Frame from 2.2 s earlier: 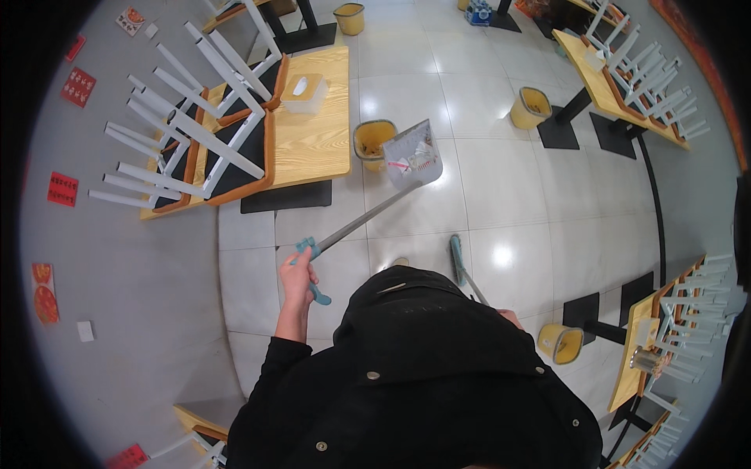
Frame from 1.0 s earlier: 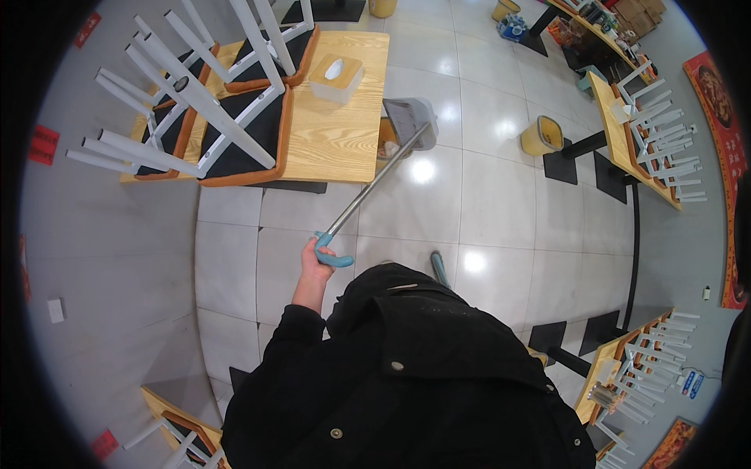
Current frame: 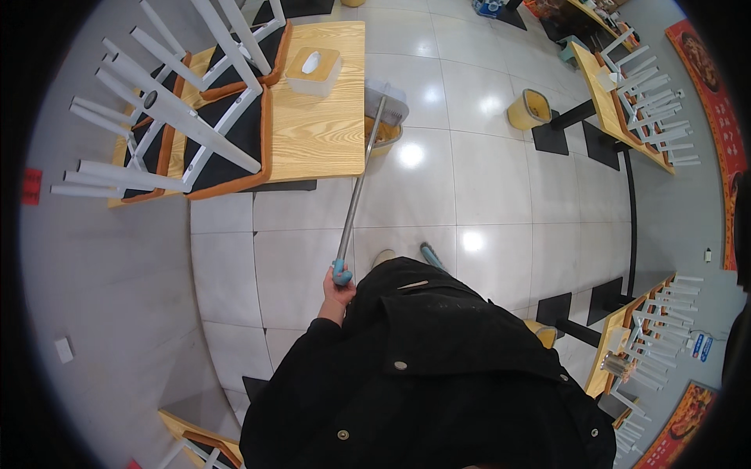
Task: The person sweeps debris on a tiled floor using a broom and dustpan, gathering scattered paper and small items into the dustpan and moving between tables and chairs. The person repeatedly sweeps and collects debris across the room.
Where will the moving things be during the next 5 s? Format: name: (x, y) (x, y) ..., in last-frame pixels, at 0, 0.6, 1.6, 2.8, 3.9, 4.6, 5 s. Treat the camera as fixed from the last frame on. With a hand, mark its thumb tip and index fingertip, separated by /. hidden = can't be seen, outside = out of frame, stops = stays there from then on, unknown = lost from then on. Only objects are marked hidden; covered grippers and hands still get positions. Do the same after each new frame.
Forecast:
grey long-handled dustpan: (386, 104) (394, 99) (402, 112) (500, 132) (535, 170) (537, 175) (545, 176)
blue broom with metal handle: (432, 256) (432, 258) (450, 268) (461, 251) (518, 321) (554, 222) (566, 289)
left hand: (328, 266)/(342, 264) (314, 271)/(329, 270) (316, 249)/(330, 252) (348, 136)/(348, 150) (450, 149)/(445, 161) (493, 164)/(488, 175) (508, 154)/(505, 164)
right hand: (482, 316)/(487, 310) (480, 321)/(485, 314) (476, 330)/(480, 321) (439, 247)/(439, 249) (505, 331)/(503, 332) (544, 254)/(540, 252) (551, 296)/(549, 297)

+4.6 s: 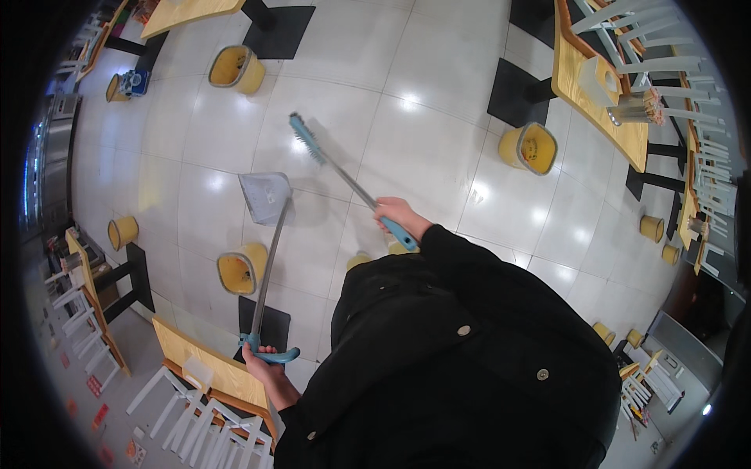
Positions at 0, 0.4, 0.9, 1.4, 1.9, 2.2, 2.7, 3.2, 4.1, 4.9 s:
grey long-handled dustpan: (268, 198) (277, 163) (287, 123) (304, 102) (348, 98) (376, 98) (384, 91) (377, 102) (362, 112) (336, 102)
blue broom with metal handle: (340, 172) (465, 145) (452, 124) (457, 101) (537, 140) (544, 150) (552, 145) (535, 139) (450, 84) (495, 48)
yellow waste bin with grey rim: (528, 148) (528, 148) (528, 148) (528, 148) (528, 148) (541, 158) (554, 175) stops
left hand: (242, 343)/(253, 344) (234, 294)/(245, 297) (216, 241)/(226, 248) (222, 207)/(231, 214) (256, 197)/(267, 204) (274, 186)/(285, 195) (280, 188)/(294, 198) (285, 197)/(299, 206) (292, 235)/(304, 240) (266, 193)/(276, 199)
right hand: (377, 216)/(376, 210) (457, 186)/(459, 183) (429, 156)/(433, 158) (462, 151)/(462, 150) (526, 166)/(524, 169) (532, 171)/(530, 174) (537, 150)/(536, 153) (546, 186)/(543, 184) (470, 125)/(468, 125) (490, 77)/(490, 74)

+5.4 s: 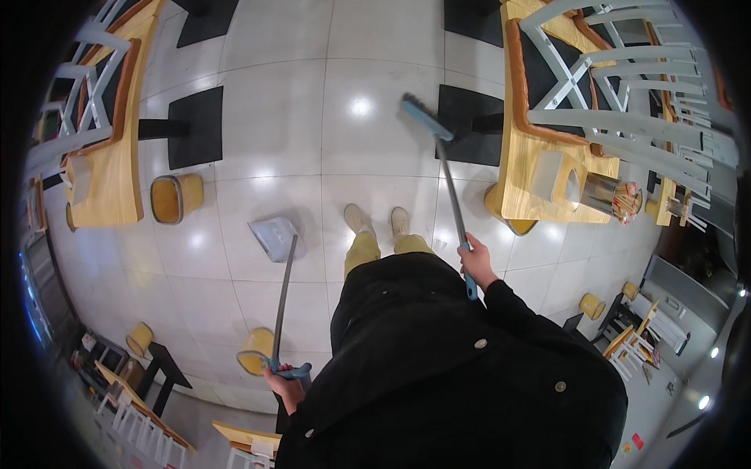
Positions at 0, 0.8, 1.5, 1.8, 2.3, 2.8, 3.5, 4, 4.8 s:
grey long-handled dustpan: (277, 238) (282, 264) (251, 235) (258, 185) (273, 113) (265, 71) (275, 37) (287, 46) (259, 32)
blue broom with metal handle: (446, 168) (329, 212) (406, 108) (357, 94) (475, 48) (435, 31) (468, 6) (473, 28) (367, 5)
left hand: (265, 366)/(275, 368) (277, 378)/(284, 377) (257, 362)/(267, 361) (248, 327)/(259, 325) (223, 262)/(235, 264) (191, 187)/(203, 190) (195, 138)/(210, 139) (198, 131)/(210, 136) (188, 138)/(198, 140)
right hand: (459, 247)/(464, 232) (376, 256)/(371, 242) (396, 151)/(398, 151) (394, 146)/(389, 137) (452, 69)/(454, 70) (411, 62)/(413, 64) (447, 32)/(452, 33) (454, 49)/(457, 50) (373, 44)/(375, 45)

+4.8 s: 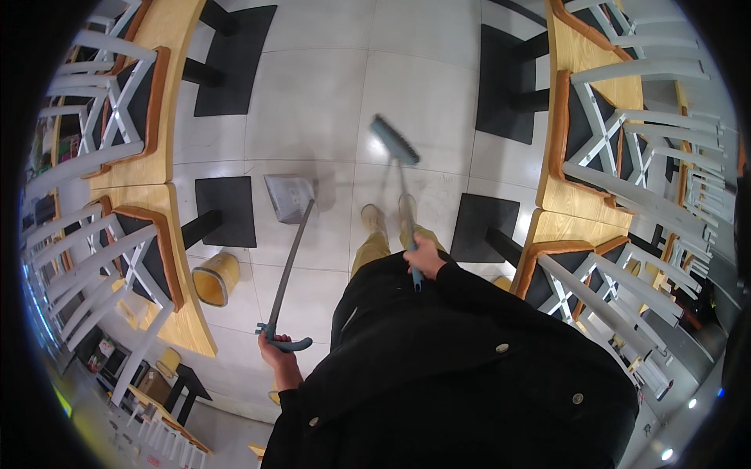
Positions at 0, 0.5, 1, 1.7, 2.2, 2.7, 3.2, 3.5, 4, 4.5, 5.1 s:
grey long-handled dustpan: (292, 198) (280, 206) (293, 162) (313, 63) (302, 31) (274, 18) (282, 22) (301, 21) (294, 17) (292, 35) (337, 95)
blue broom with metal handle: (402, 182) (438, 126) (437, 60) (463, 3) outside outside outside outside outside outside (263, 40)
left hand: (260, 333)/(269, 335) (262, 325)/(271, 326) (266, 299)/(277, 299) (257, 183)/(269, 185) (249, 106)/(260, 110) (274, 87)/(286, 90) (354, 45)/(365, 42) (380, 34)/(392, 32) (378, 38)/(388, 36) (404, 64)/(411, 59) (459, 113)/(460, 106)
right hand: (406, 254)/(407, 238) (445, 187)/(454, 172) (412, 101)/(415, 100) (475, 37)/(477, 36) outside outside outside outside outside outside (304, 22)/(305, 22)

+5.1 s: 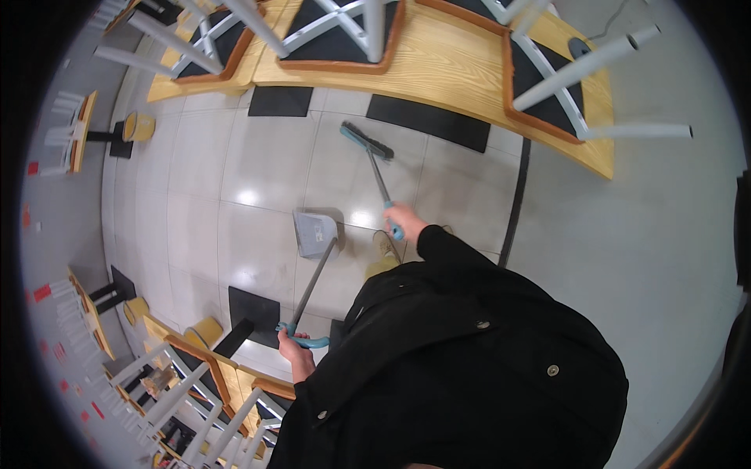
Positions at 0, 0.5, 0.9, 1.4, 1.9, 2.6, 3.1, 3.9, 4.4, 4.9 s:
grey long-handled dustpan: (316, 233) (279, 255) (275, 262) (266, 252) (236, 244) (201, 247) (209, 258) (253, 276) (324, 304) (334, 304)
blue broom with metal handle: (377, 171) (383, 185) (328, 143) (333, 96) (288, 146) (217, 157) (179, 152) (233, 167) (308, 239) (251, 193)
left hand: (281, 328)/(291, 329) (282, 342)/(291, 340) (292, 350)/(300, 347) (294, 353)/(303, 351) (258, 335)/(268, 333) (224, 328)/(232, 326) (238, 333)/(245, 330) (324, 338)/(330, 330) (414, 341)/(417, 332) (415, 334)/(419, 324)
right hand: (385, 213)/(386, 213) (378, 225)/(377, 220) (360, 173)/(361, 170) (332, 113)/(334, 110) (326, 168)/(329, 165) (206, 177)/(209, 175) (189, 151)/(192, 149) (290, 137)/(289, 133) (312, 174)/(312, 164) (240, 143)/(240, 132)

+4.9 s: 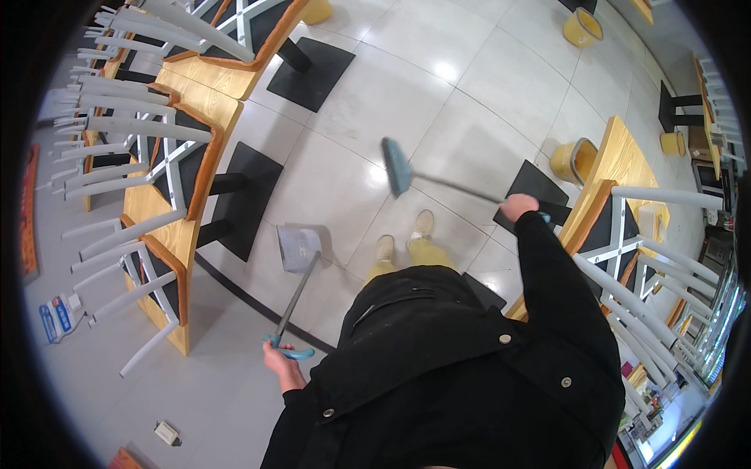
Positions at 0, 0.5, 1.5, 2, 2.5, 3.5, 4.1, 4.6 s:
grey long-handled dustpan: (299, 249) (337, 184) (367, 113) (358, 95) (378, 73) (432, 31) (431, 9) (437, 4)
blue broom with metal handle: (446, 184) (511, 137) (549, 110) (477, 89) (507, 80) (501, 41) (551, 69) (506, 18)
left hand: (267, 342)/(274, 341) (273, 303)/(282, 304) (282, 181)/(288, 189) (276, 151)/(283, 159) (299, 120)/(305, 128) (355, 43)/(361, 54) (369, 7)/(371, 15) (369, 0)/(371, 7)
right hand: (503, 205)/(513, 206) (558, 167)/(569, 173) (592, 133)/(598, 137) (535, 118)/(546, 125) (555, 101)/(561, 107) (538, 68)/(543, 77) (599, 102)/(606, 113) (553, 55)/(558, 64)

